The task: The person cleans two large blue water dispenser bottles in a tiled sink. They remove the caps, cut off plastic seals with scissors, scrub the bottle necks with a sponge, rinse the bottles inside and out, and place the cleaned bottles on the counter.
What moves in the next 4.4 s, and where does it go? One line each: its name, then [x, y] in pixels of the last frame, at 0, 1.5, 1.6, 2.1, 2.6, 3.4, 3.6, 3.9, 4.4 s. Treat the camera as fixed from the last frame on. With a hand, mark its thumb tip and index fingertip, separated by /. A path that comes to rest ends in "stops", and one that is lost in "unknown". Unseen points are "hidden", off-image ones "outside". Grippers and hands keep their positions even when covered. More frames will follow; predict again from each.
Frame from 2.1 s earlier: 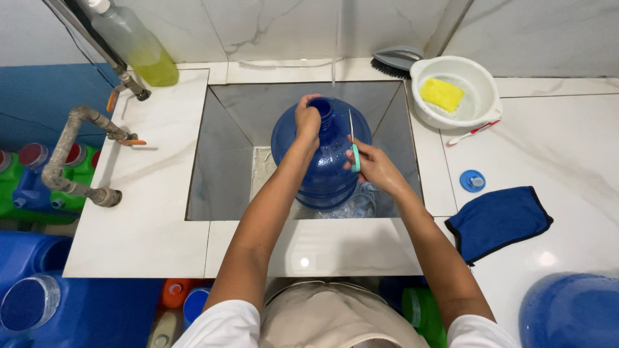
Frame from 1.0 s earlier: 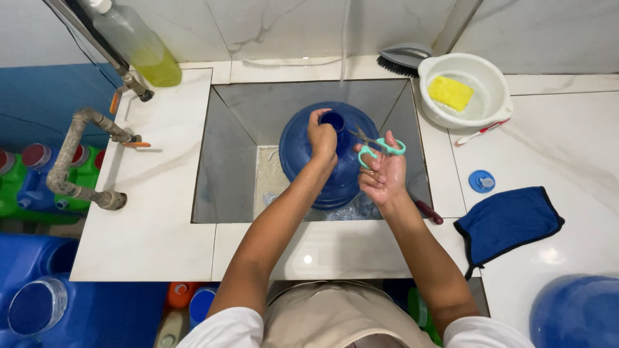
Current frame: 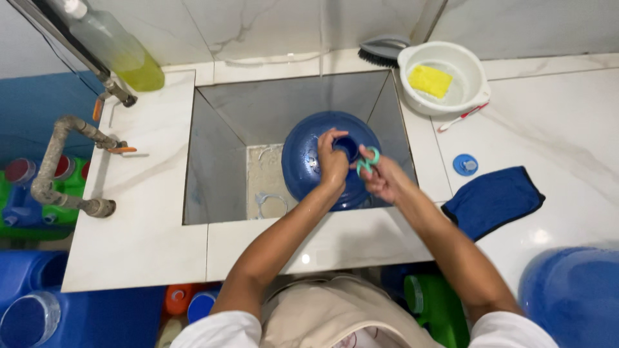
large blue water bottle: [330, 159] [325, 156] [325, 156] [315, 159] [320, 145] [320, 138] stops
teal-handled scissors: [366, 160] [357, 122] [359, 121] [348, 108] [382, 125] [431, 149] stops
yellow sponge: [429, 80] [429, 80] [429, 80] [429, 80] [429, 80] [417, 74] [408, 39] [319, 35] [309, 44]
blue plastic seal: hidden [342, 134] [344, 133] [327, 120] [350, 183] stops
left hand: [335, 149]/[341, 129] [326, 142]/[333, 125] [329, 140]/[335, 125] [300, 135]/[307, 109] [317, 88]/[329, 81] [293, 60]/[303, 65] [295, 60]/[311, 65] [295, 58]/[321, 63] [307, 59]/[321, 66]
right hand: [365, 144]/[355, 166] [350, 135]/[353, 117] [351, 134]/[354, 118] [351, 108]/[352, 97] [387, 137]/[392, 128] [408, 82]/[424, 69] [410, 29]/[408, 31] [332, 49]/[317, 41] [328, 48]/[326, 48]

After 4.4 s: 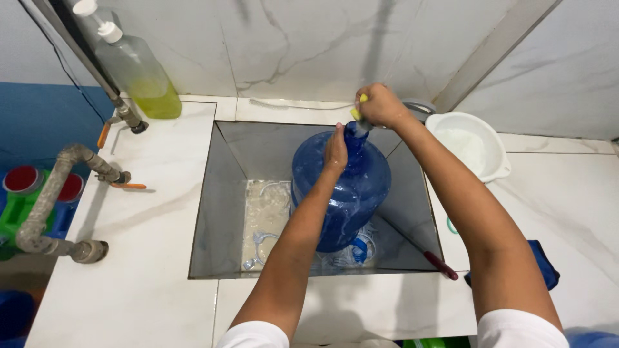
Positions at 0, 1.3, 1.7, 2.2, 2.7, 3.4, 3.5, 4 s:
large blue water bottle: [340, 189] [339, 190] [339, 193] [326, 195] [308, 193] stops
yellow sponge: [360, 109] hidden [368, 147] [349, 153] [328, 160] [331, 153] [341, 178] hidden
left hand: [339, 114]/[347, 119] [352, 131]/[342, 115] [355, 148]/[344, 128] [337, 143]/[332, 134] [294, 136]/[290, 134] [281, 161]/[271, 155] [279, 159]/[275, 156] [279, 153]/[278, 151]
right hand: [361, 106]/[357, 104] [358, 128]/[358, 119] [357, 156]/[360, 144] [340, 168]/[338, 158] [318, 178]/[323, 163] [336, 167]/[322, 170] [340, 175]/[324, 178] [344, 189]/[329, 192]

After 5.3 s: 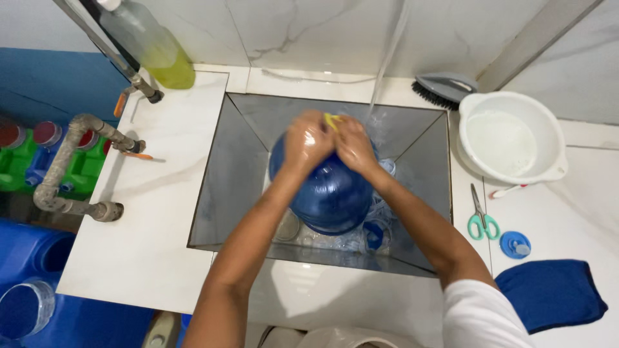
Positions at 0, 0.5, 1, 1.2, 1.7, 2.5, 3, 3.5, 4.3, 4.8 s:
large blue water bottle: [327, 177] [344, 171] [351, 170] [350, 169] [357, 175] [363, 175] [361, 177] [358, 174] [352, 169] [354, 168]
yellow sponge: [332, 122] [369, 111] [365, 92] [365, 111] [381, 131] [404, 130] [389, 136] [381, 126] [499, 147] [499, 147]
left hand: [327, 125]/[322, 121] [349, 105]/[355, 99] [369, 93]/[380, 89] [367, 91]/[378, 88] [372, 85]/[403, 120] [417, 149]/[398, 116] [401, 153]/[393, 117] [391, 145]/[381, 109] [376, 122]/[356, 97] [364, 152]/[359, 134]
right hand: [338, 134]/[334, 119] [368, 121]/[360, 111] [377, 79]/[371, 79] [369, 122]/[372, 89] [383, 141]/[389, 141] [412, 142]/[415, 150] [398, 140]/[402, 147] [396, 126]/[389, 127] [371, 87]/[367, 90] [360, 105]/[387, 91]

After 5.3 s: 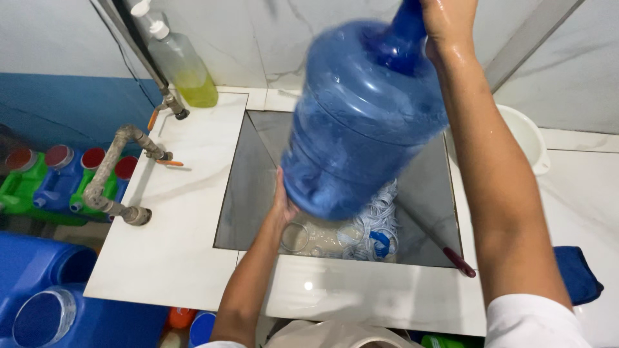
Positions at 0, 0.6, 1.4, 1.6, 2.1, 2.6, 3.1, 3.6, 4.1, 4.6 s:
large blue water bottle: [366, 114] [363, 135] [358, 145] [344, 174] [344, 188] [362, 164] [368, 185] [391, 113] [292, 181] [288, 189]
left hand: [276, 166]/[298, 172] [227, 119]/[257, 115] [240, 124]/[265, 129] [245, 132]/[268, 141] [246, 145]/[269, 153] [240, 135]/[271, 144] [254, 154]/[281, 163] [230, 118]/[264, 122] [215, 181]/[223, 183] [234, 186]/[233, 188]
right hand: outside [518, 115]/[513, 120] [491, 152]/[482, 149] [475, 163]/[472, 167] [479, 162]/[477, 164] [516, 151]/[506, 154] [515, 145]/[514, 149] [589, 115]/[585, 103] [343, 179]/[338, 181] [331, 182]/[320, 189]

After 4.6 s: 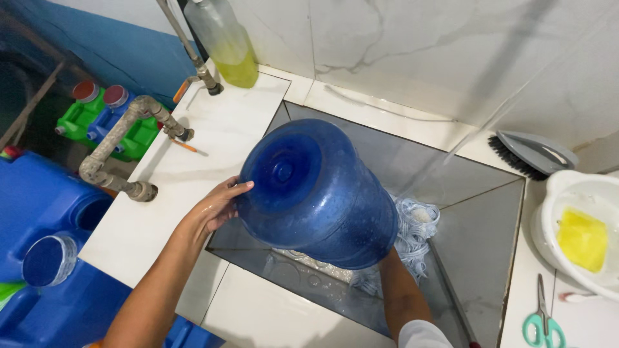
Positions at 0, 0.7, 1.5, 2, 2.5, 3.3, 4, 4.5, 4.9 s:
large blue water bottle: [315, 193] [383, 214] [392, 218] [400, 215] [378, 205] [391, 208] [364, 199] [416, 223] [372, 206]
left hand: [252, 183]/[254, 180] [349, 214]/[328, 188] [268, 120]/[272, 118] [420, 197]/[428, 168] [414, 195]/[416, 168] [373, 167]/[348, 156] [339, 162]/[321, 152] [411, 183]/[384, 160] [349, 164]/[330, 154]
right hand: [366, 196]/[352, 198] [443, 211]/[420, 215] [430, 195]/[445, 172] [437, 148]/[425, 157] [432, 132]/[426, 136] [429, 215]/[470, 194] [394, 188]/[437, 169] [467, 233]/[505, 225] [404, 196]/[446, 179]

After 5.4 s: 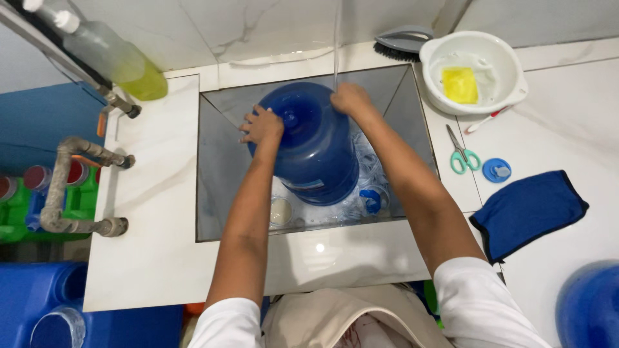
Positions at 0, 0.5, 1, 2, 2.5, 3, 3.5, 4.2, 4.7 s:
large blue water bottle: [308, 142] [316, 147] [311, 142] [330, 143] [296, 150] [336, 153] [335, 150] [344, 156] [345, 53]
orange valve lever: [87, 161] [87, 161] [87, 161] [87, 161] [87, 161] [87, 161] [82, 156] [127, 159] [127, 159]
left hand: [275, 104]/[251, 104] [326, 107]/[316, 92] [329, 110]/[308, 90] [349, 127]/[318, 92] [293, 130]/[256, 114] [324, 126]/[305, 103] [119, 141]/[67, 147] [288, 134]/[297, 135] [248, 104]/[273, 96]
right hand: [329, 94]/[338, 94] [323, 72]/[318, 82] [320, 72]/[317, 83] [326, 67]/[322, 78] [319, 66]/[313, 76] [339, 126]/[345, 105] [346, 138]/[343, 113] [366, 135]/[399, 121] [403, 60]/[376, 68]

